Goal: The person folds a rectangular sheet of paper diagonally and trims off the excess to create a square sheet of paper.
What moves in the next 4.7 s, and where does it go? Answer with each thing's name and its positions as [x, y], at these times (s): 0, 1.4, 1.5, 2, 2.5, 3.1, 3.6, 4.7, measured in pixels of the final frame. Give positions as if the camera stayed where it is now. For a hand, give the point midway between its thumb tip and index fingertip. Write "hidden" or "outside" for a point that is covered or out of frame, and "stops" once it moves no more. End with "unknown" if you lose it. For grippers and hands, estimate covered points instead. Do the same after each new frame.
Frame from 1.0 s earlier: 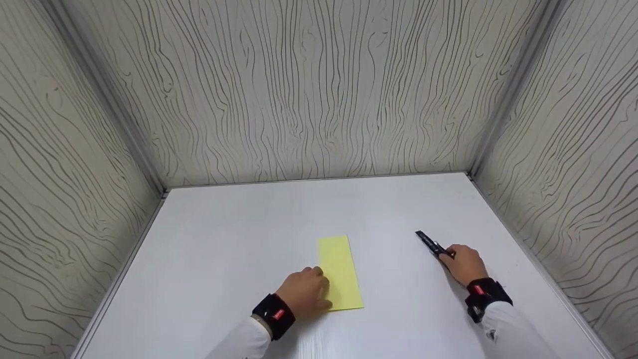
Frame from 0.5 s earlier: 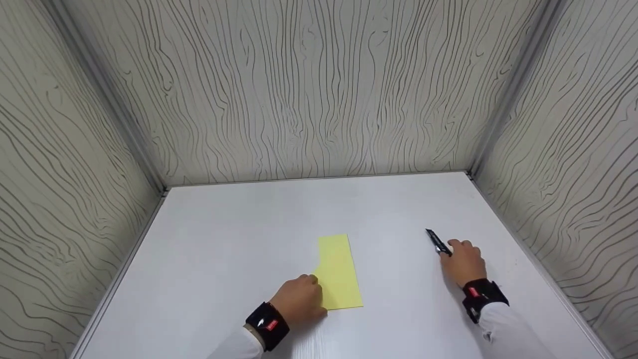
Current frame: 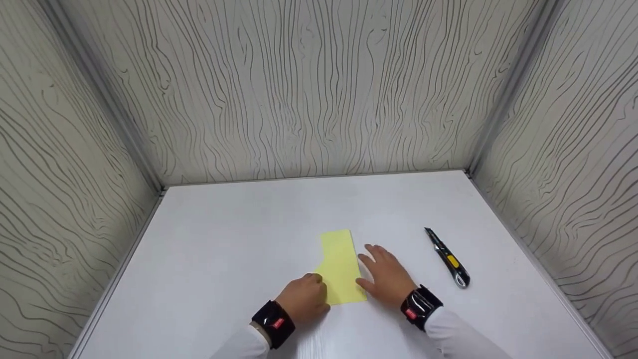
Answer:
narrow yellow paper strip: [343, 265] [393, 257] [398, 258] [403, 257] stops
large yellow paper sheet with diagonal crease: [321, 271] [343, 274] [343, 274] [346, 272] [343, 270] [344, 284] [340, 256] [336, 262]
left hand: [329, 313] [335, 305] [336, 303] [338, 299] [338, 299] [331, 271] [336, 268] [306, 263]
right hand: [367, 275] [392, 281] [396, 282] [384, 272] [366, 278] [361, 271] [365, 247] [381, 276]

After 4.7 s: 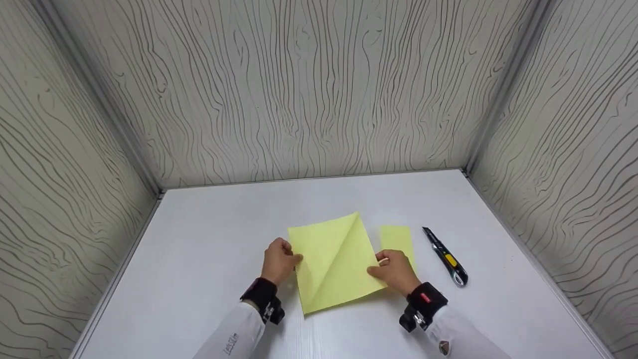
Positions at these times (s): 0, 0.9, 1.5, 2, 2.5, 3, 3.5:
left hand: [305, 264] [324, 285] [337, 285] [332, 292] [318, 314] [308, 326] [318, 314]
right hand: [379, 276] [381, 289] [357, 286] [353, 277] [357, 267] [364, 257] [377, 248]

